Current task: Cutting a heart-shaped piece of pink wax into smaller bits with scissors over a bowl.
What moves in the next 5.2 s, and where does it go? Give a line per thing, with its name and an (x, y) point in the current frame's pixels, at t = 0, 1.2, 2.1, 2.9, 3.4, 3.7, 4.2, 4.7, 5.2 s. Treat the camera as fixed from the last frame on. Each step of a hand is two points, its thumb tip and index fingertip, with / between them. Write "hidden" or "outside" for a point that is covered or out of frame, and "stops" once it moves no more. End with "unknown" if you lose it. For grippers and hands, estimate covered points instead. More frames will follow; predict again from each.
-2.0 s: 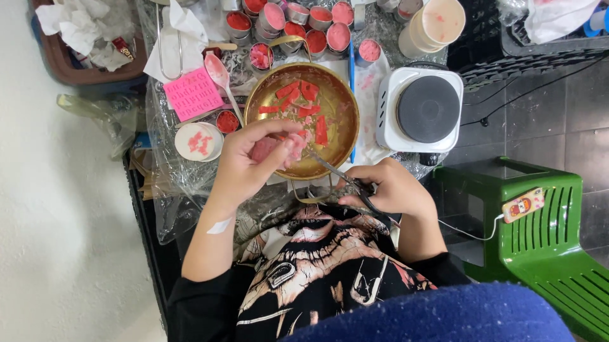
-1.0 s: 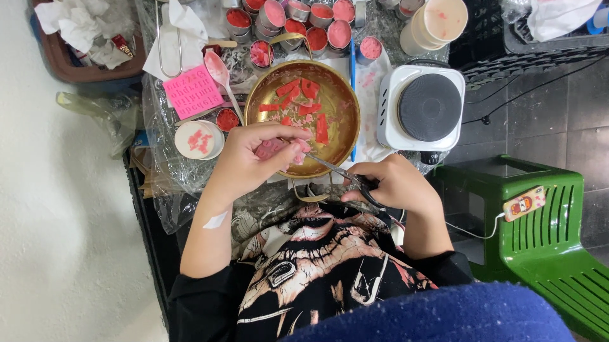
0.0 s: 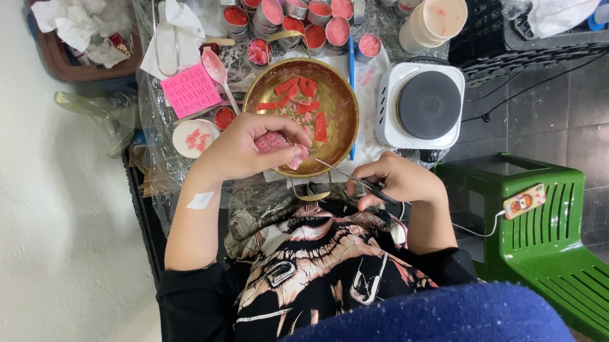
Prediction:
black-handled scissors: (360, 181) (359, 180) (360, 180) (359, 175) (352, 163) (338, 152) (291, 125) (289, 117) (350, 100)
pink embossed wax slab: (280, 146) (282, 144) (281, 142) (286, 146) (284, 128) (265, 113) (219, 93) (203, 84) (282, 129)
left hand: (298, 156)/(305, 146) (301, 155)/(310, 145) (300, 153)/(310, 145) (302, 164)/(309, 154) (296, 148)/(302, 137) (280, 135)/(286, 122) (239, 111)/(242, 97) (231, 94)/(230, 77) (294, 125)/(290, 96)
right hand: (360, 210)/(355, 194) (360, 211)/(356, 191) (362, 209)/(357, 191) (366, 207)/(366, 187) (357, 196)/(362, 177) (341, 184)/(340, 154) (299, 152)/(315, 135) (295, 146)/(303, 122) (319, 125)/(332, 103)

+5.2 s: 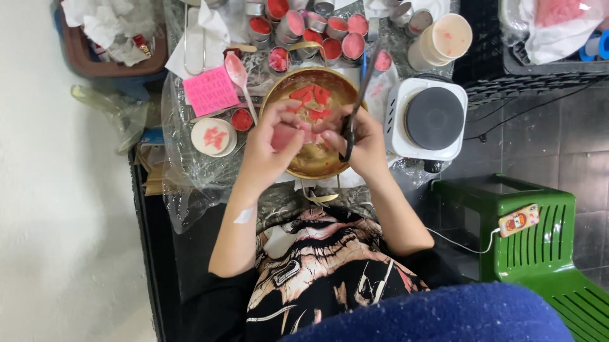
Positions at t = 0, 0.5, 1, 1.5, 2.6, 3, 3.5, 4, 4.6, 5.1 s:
black-handled scissors: (356, 109) (365, 111) (356, 147) (326, 170) (328, 175) (329, 180) (328, 181) (328, 182) (341, 182) (337, 177)
pink embossed wax slab: (290, 137) (300, 141) (284, 124) (289, 122) (292, 111) (300, 115) (305, 119) (310, 127) (321, 139) (315, 132)
left hand: (302, 133)/(299, 105) (313, 151)/(287, 106) (287, 133)/(261, 103) (301, 135)/(268, 94) (291, 134)/(283, 117) (291, 134)/(290, 119) (294, 135)/(293, 124) (297, 135)/(299, 125) (310, 145)/(324, 119) (305, 144)/(301, 124)
right hand: (326, 133)/(338, 113) (327, 134)/(338, 120) (347, 175)/(331, 148) (324, 203)/(319, 185) (325, 207)/(329, 194) (328, 210)/(335, 197) (326, 211)/(332, 197) (327, 211)/(334, 197) (348, 212)/(349, 199) (340, 207)/(341, 195)

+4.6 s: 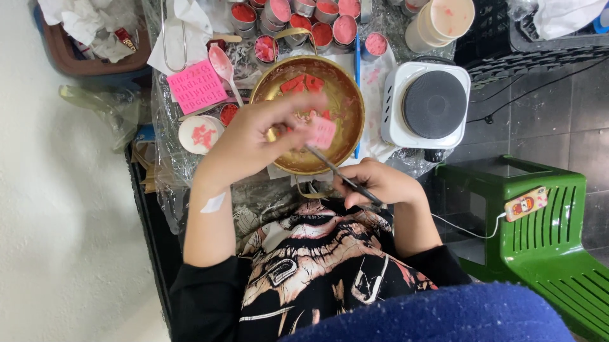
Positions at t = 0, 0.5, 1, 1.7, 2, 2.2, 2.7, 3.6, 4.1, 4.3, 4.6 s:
black-handled scissors: (341, 176) (337, 171) (342, 174) (354, 172) (352, 170) (353, 169) (349, 153) (345, 114) (348, 108) (351, 105) (345, 111)
pink embossed wax slab: (320, 132) (314, 124) (309, 139) (310, 154) (309, 154) (309, 152) (309, 140) (317, 130) (314, 137) (318, 139) (305, 116)
left hand: (308, 138)/(323, 111) (303, 137)/(299, 116) (300, 152)/(311, 127) (295, 161)/(316, 139) (300, 157)/(316, 140) (303, 154)/(312, 141) (293, 140)/(299, 128) (206, 131)/(194, 114) (295, 136)/(297, 121) (305, 141)/(312, 125) (295, 131)/(298, 114)
right hand: (347, 207)/(349, 194) (339, 202)/(340, 189) (352, 210)/(352, 193) (363, 204)/(366, 189) (364, 205)/(367, 187) (359, 198)/(364, 186) (354, 184)/(340, 174) (328, 137)/(333, 142) (329, 131)/(328, 128) (331, 123)/(332, 122) (320, 134)/(320, 129)

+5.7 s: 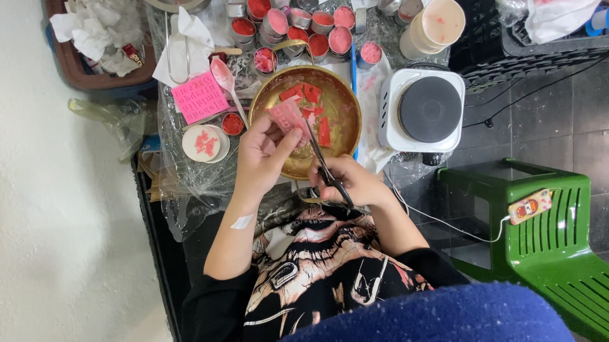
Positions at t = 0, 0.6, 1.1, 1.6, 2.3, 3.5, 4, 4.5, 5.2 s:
black-handled scissors: (324, 163) (324, 162) (330, 164) (334, 171) (334, 173) (339, 182) (337, 179) (338, 178) (348, 175)
pink embossed wax slab: (289, 120) (297, 126) (302, 136) (295, 136) (299, 138) (293, 137) (300, 128) (305, 129) (310, 128)
left hand: (297, 133)/(294, 108) (297, 132)/(301, 127) (302, 141)/(306, 130) (296, 138)/(300, 126) (299, 140)/(302, 136) (300, 135)/(297, 132) (309, 136)/(304, 137) (315, 136)/(300, 136) (316, 139)/(319, 107)
right hand: (322, 198)/(317, 184) (322, 196)/(320, 182) (323, 193)/(332, 187) (333, 202)/(333, 191) (333, 203)/(336, 192) (339, 213)/(345, 200) (338, 209)/(344, 198) (345, 207)/(347, 200) (355, 200)/(359, 196)

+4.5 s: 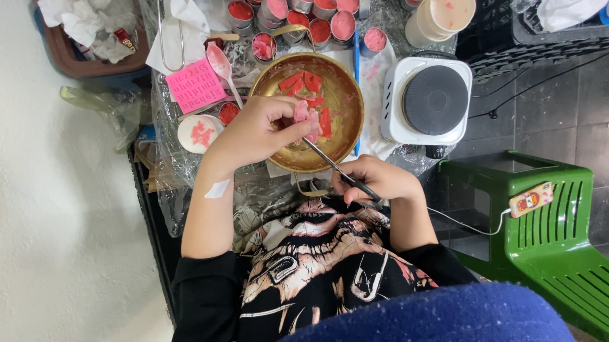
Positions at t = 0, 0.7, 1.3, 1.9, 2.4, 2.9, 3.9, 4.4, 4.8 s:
black-handled scissors: (339, 171) (349, 169) (356, 162) (377, 155) (388, 147) (376, 144) (329, 140) (323, 149) (319, 154)
pink embossed wax slab: (305, 121) (310, 121) (320, 118) (330, 129) (330, 132) (319, 117) (300, 123) (289, 148) (289, 148)
tiny pink wax cutout: hidden hidden hidden hidden hidden (300, 130) (285, 120) stops
left hand: (315, 128)/(300, 128) (317, 132)/(320, 98) (308, 140)/(303, 125) (313, 148)/(313, 133) (313, 152)/(319, 140) (300, 132)/(303, 123) (281, 128)/(273, 112) (280, 131)/(260, 101) (286, 129)/(264, 97)
right hand: (346, 202)/(348, 194) (356, 195)/(360, 190) (374, 193)/(368, 186) (388, 185)/(397, 173) (397, 175)/(412, 164) (393, 173)/(399, 167) (310, 137)/(317, 132) (319, 182)/(313, 164) (318, 188)/(322, 176)

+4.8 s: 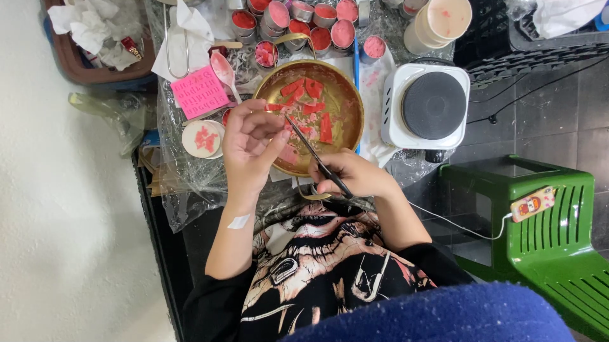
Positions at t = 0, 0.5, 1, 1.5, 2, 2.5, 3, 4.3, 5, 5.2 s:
black-handled scissors: (318, 160) (316, 160) (317, 161) (315, 162) (317, 159) (318, 163) (318, 164) (327, 151) (325, 160) (353, 130)
tiny pink wax cutout: (287, 127) (289, 128) (288, 128) (286, 124) (282, 125) (283, 128) (286, 128) (279, 129) (300, 132) (311, 133)
left hand: (286, 136)/(264, 104) (287, 134)/(267, 106) (286, 134)/(267, 109) (286, 130)/(280, 118) (279, 131)/(273, 124) (280, 135)/(274, 126) (284, 134)/(279, 126) (276, 135)/(273, 125) (295, 137)/(292, 125) (306, 140)/(303, 134)
right hand: (317, 193)/(321, 181) (316, 194)/(322, 182) (313, 194)/(319, 182) (311, 194)/(316, 181) (317, 194)/(319, 183) (320, 199)/(320, 186) (317, 198)/(320, 186) (324, 184)/(324, 175) (317, 190)/(317, 178) (320, 155)/(321, 137)

